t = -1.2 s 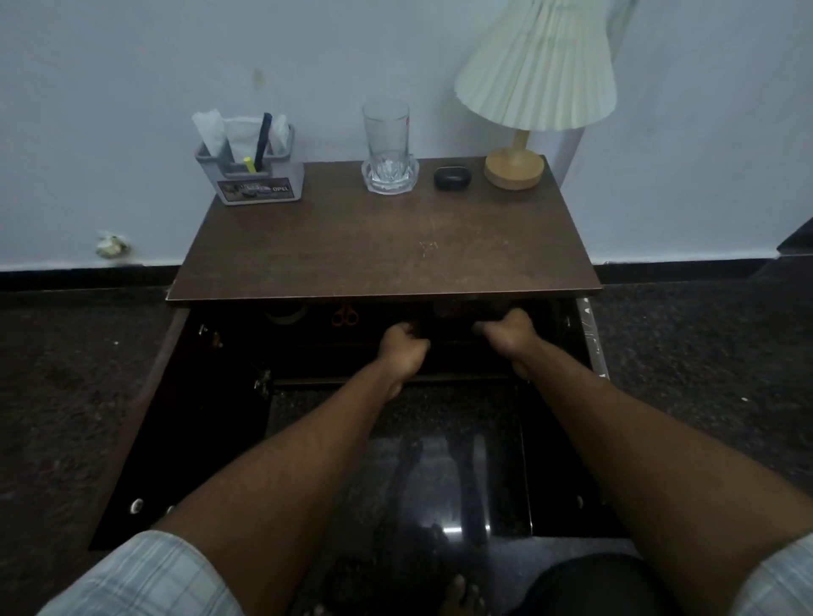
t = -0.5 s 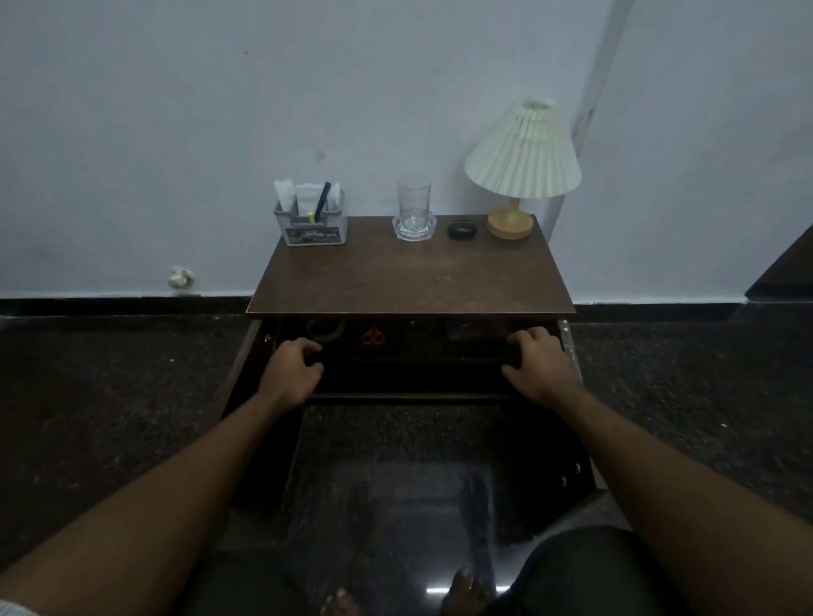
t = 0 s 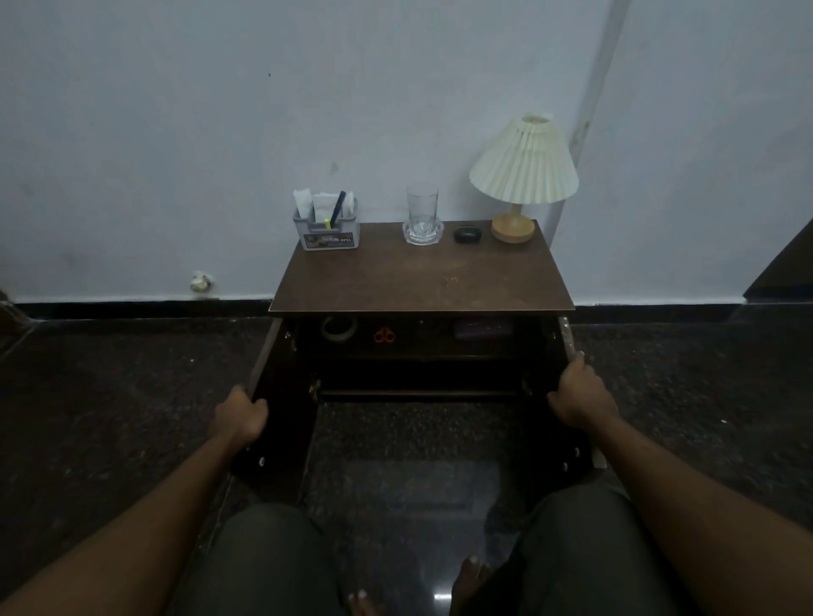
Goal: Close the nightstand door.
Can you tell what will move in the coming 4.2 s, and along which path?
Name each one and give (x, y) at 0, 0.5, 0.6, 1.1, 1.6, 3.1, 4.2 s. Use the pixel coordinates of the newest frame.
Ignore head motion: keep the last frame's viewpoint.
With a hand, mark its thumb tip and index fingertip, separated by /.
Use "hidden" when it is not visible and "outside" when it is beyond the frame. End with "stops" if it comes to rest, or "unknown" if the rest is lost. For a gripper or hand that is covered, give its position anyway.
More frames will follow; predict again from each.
dark wooden nightstand door: (272, 414) (295, 414) (298, 414) (325, 402) (341, 389) (352, 360) (353, 358)
dark wooden nightstand door: (558, 417) (546, 414) (540, 414) (505, 400) (497, 388) (489, 356) (490, 355)
left hand: (260, 402)/(246, 398) (286, 402)/(280, 414) (290, 403)/(282, 413) (338, 392)/(328, 416) (351, 388)/(360, 408) (398, 334)/(399, 347) (413, 349)/(406, 347)
right hand: (550, 396)/(582, 353) (549, 397)/(556, 393) (538, 402)/(544, 400) (486, 397)/(484, 421) (481, 392)/(471, 404) (438, 338)/(440, 354) (430, 348)/(433, 350)

